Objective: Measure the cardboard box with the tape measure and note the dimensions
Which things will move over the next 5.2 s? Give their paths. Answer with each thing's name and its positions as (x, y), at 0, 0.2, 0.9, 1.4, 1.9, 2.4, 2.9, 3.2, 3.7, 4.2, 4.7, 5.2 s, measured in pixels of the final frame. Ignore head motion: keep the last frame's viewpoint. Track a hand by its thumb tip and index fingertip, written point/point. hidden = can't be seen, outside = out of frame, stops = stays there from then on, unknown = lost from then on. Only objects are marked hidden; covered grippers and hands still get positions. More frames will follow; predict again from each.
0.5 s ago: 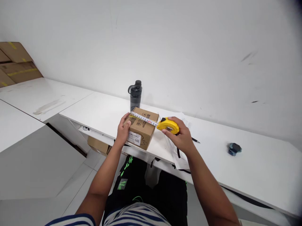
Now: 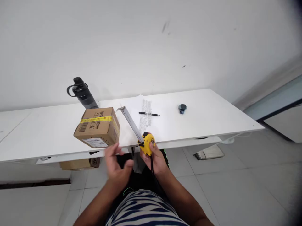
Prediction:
yellow tape measure: (147, 143) (147, 147) (147, 150) (143, 148) (136, 119) (134, 117) (136, 117) (134, 116) (135, 118) (134, 120) stops
black pen: (149, 114) (149, 114) (149, 114) (149, 114) (148, 114) (156, 118) (160, 120) stops
left hand: (126, 157)/(113, 144) (150, 154)/(141, 142) (150, 153)/(143, 143) (147, 150)/(142, 139) (134, 114)/(137, 111) (130, 112)/(135, 111) (132, 110)/(137, 113) (130, 110)/(135, 112) (132, 110)/(134, 113) (128, 109)/(131, 114) (131, 111)/(131, 114) (128, 110)/(129, 114)
right hand: (150, 143)/(146, 137) (150, 143)/(143, 145) (150, 146)/(143, 147) (148, 143)/(138, 147) (155, 116)/(155, 111) (151, 114)/(152, 115) (150, 119)/(152, 125) (150, 120)/(152, 125) stops

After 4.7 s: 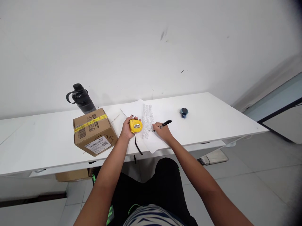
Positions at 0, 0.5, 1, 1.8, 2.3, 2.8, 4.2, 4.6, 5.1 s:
yellow tape measure: (136, 126) (135, 126) (134, 126) (134, 126) (136, 145) (83, 127) (113, 147) (123, 149) (107, 137)
black pen: (163, 125) (163, 124) (164, 125) (161, 126) (154, 133) stops
left hand: (132, 116)/(133, 119) (129, 116)/(131, 119) (129, 116)/(131, 120) (130, 117)/(131, 120) (126, 131)/(134, 133) (57, 142)/(73, 134) (53, 105)/(51, 115) (90, 115)/(85, 121) (93, 116)/(91, 125)
right hand: (153, 125)/(155, 131) (154, 125)/(155, 130) (155, 125)/(157, 131) (156, 122)/(156, 120) (153, 119)/(149, 117) (84, 141)/(81, 116) (108, 160)/(96, 147) (122, 164)/(112, 151) (103, 145)/(102, 129)

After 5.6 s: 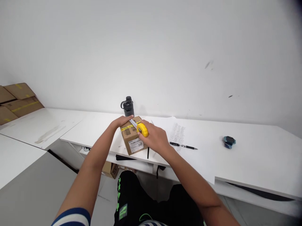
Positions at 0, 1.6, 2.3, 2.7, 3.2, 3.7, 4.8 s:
yellow tape measure: (143, 130) (108, 130) (113, 126) (123, 122) (127, 121) (156, 125) (155, 125)
small cardboard box with yellow tape and white label: (134, 136) (121, 144) (126, 141) (138, 135) stops
left hand: (134, 116)/(130, 124) (99, 138)/(102, 134) (115, 135)/(114, 129) (125, 129)/(122, 126) (124, 129)/(124, 124) stops
right hand: (140, 132)/(140, 121) (105, 133)/(105, 123) (109, 130)/(109, 120) (119, 122)/(121, 118) (122, 120)/(124, 117) (150, 125)/(152, 120) (150, 125)/(151, 121)

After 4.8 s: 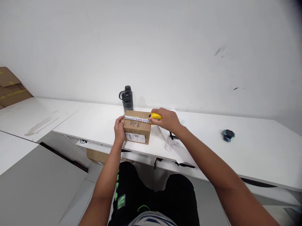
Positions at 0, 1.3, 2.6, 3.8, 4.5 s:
yellow tape measure: (155, 117) (147, 120) (151, 117) (157, 119) (157, 120)
right hand: (150, 118)/(151, 113) (135, 115)/(140, 115) (151, 109)/(149, 112) (164, 111)/(157, 113) (164, 113)/(157, 114)

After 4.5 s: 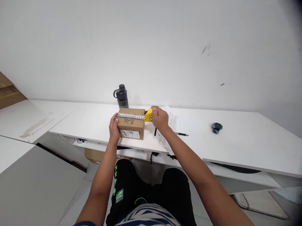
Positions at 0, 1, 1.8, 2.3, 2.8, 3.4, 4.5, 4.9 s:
yellow tape measure: (150, 116) (153, 118) (164, 132) (164, 127) (162, 125) stops
black pen: (181, 134) (181, 134) (172, 129) (175, 117) (187, 131) (187, 133) stops
left hand: (117, 119)/(117, 114) (115, 119)/(114, 115) (168, 137)/(159, 127) (166, 129)/(163, 121) (163, 124)/(161, 116) (160, 122)/(158, 113) (159, 122)/(157, 115) (160, 123)/(158, 117)
right hand: (155, 108)/(150, 111) (157, 110)/(154, 115) (178, 129)/(178, 129) (180, 121)/(180, 121) (178, 125)/(177, 135) (175, 130)/(179, 137) stops

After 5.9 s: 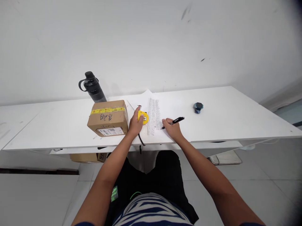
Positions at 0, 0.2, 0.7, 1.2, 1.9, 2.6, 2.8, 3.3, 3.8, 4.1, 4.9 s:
yellow tape measure: (143, 117) (143, 117) (144, 117) (144, 117) (144, 118) (144, 116) (142, 117) (143, 136) (88, 110) (89, 114) (92, 111)
black pen: (173, 122) (174, 122) (175, 121) (175, 121) (175, 121) (176, 120) (167, 119) (164, 120) (161, 122) stops
left hand: (142, 115)/(139, 106) (142, 115)/(141, 108) (142, 116)/(141, 109) (142, 116)/(140, 108) (143, 116)/(140, 110) (143, 115)/(138, 110) (145, 116)/(139, 111) (142, 151)/(133, 135) (82, 123)/(81, 118) (92, 123)/(90, 117) (91, 123)/(90, 116)
right hand: (163, 120)/(169, 127) (164, 120)/(169, 126) (165, 118)/(169, 126) (165, 119)/(168, 126) (165, 118)/(166, 126) (169, 114)/(164, 120) (163, 117)/(165, 111) (158, 134)/(143, 116) (82, 116)/(89, 105) (87, 120)/(87, 108) (90, 118)/(88, 107)

